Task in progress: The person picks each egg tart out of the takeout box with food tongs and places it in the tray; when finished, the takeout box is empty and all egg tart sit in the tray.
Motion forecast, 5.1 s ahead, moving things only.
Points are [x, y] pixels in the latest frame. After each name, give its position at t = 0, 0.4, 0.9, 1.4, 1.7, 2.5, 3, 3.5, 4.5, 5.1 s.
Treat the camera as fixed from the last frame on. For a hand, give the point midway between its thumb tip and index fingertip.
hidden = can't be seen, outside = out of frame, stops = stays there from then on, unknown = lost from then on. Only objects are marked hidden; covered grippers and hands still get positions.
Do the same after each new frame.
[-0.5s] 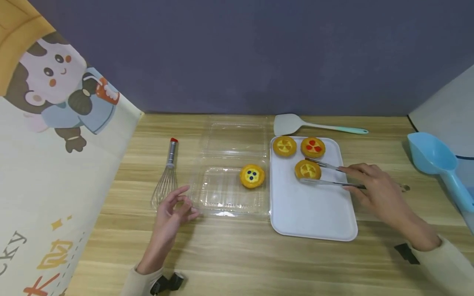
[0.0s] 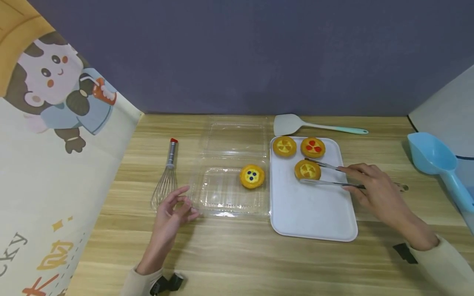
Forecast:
metal food tongs: [350, 177] [349, 177] [349, 176] [341, 177] [321, 175] [288, 172] [283, 174] [279, 176] [275, 178] [275, 179]
egg tart with blueberries: [252, 176] [252, 176] [252, 176] [252, 176] [252, 176] [252, 176] [251, 176] [243, 181] stops
right hand: [347, 180] [346, 180] [347, 179] [338, 180] [319, 177] [281, 177] [276, 178] [271, 180] stops

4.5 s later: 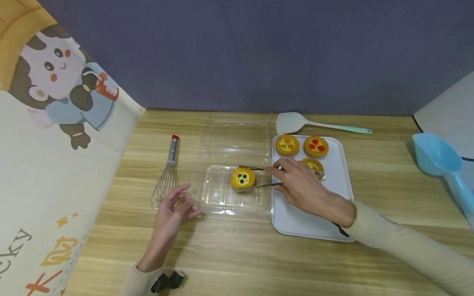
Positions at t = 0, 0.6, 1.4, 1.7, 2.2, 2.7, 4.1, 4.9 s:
metal food tongs: [278, 177] [278, 177] [312, 167] [327, 165] [327, 171] [324, 172] [329, 172] [374, 163]
egg tart with blueberries: [243, 178] [242, 177] [270, 156] [286, 152] [286, 164] [286, 166] stops
right hand: [272, 179] [273, 180] [307, 168] [324, 167] [323, 173] [320, 173] [323, 174] [377, 167]

